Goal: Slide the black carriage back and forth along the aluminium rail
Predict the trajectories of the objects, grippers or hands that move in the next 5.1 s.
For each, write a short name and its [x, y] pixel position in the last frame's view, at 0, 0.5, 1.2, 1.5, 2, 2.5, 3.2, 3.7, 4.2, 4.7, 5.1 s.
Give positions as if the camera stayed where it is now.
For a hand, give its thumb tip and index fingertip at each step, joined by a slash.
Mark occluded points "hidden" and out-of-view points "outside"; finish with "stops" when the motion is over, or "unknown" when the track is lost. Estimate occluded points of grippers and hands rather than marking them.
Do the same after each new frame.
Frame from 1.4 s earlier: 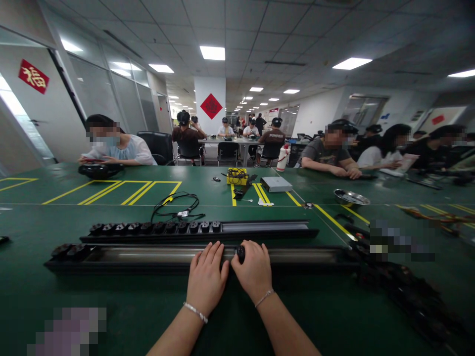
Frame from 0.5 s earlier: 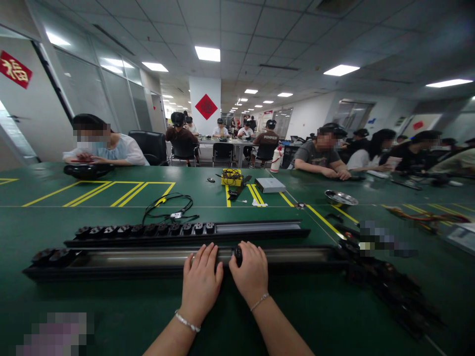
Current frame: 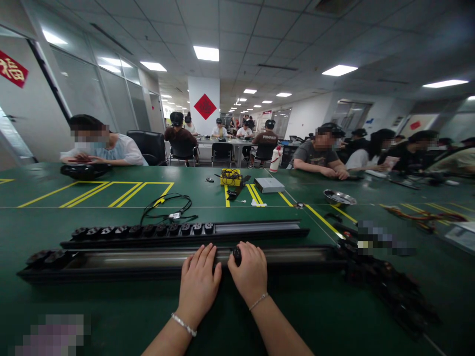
black carriage: [237, 255] [239, 255] [242, 255] [242, 255] [243, 256] [246, 256] [246, 255] [249, 255] stops
right hand: [236, 255]/[237, 246] [238, 255]/[239, 245] [240, 256]/[241, 245] [240, 256]/[241, 245] [241, 256]/[242, 245] [244, 255]/[244, 245] [245, 256]/[246, 246] [247, 255]/[248, 246] stops

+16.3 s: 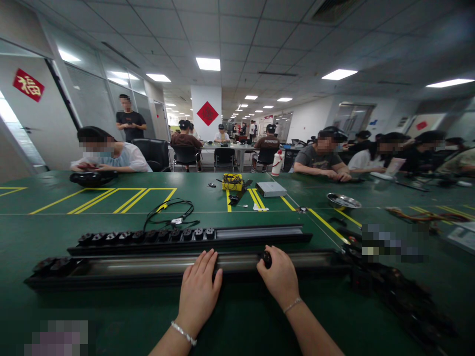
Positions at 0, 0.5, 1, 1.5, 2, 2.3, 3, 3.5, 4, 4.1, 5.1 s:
black carriage: [266, 259] [267, 259] [268, 259] [269, 259] [271, 259] [272, 259] [274, 260] stops
right hand: [265, 259]/[265, 248] [266, 260]/[266, 248] [267, 260]/[265, 250] [268, 260]/[266, 252] [270, 261]/[268, 252] [271, 260]/[269, 252] [272, 261]/[270, 251] [273, 261]/[271, 251] stops

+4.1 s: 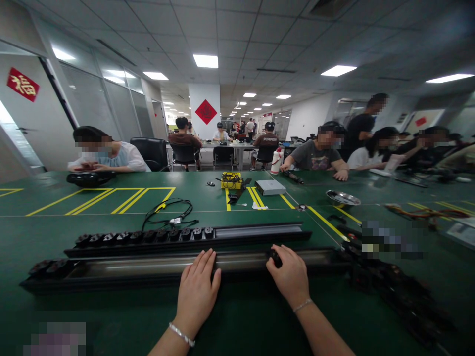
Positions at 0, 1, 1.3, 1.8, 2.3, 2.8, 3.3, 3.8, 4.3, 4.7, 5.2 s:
black carriage: [275, 258] [277, 259] [278, 259] [279, 259] [281, 258] [282, 258] [284, 258] stops
right hand: [274, 259]/[272, 249] [275, 259]/[275, 249] [276, 259]/[275, 249] [277, 260]/[275, 251] [278, 259]/[277, 251] [280, 259]/[279, 249] [280, 257]/[280, 249] stops

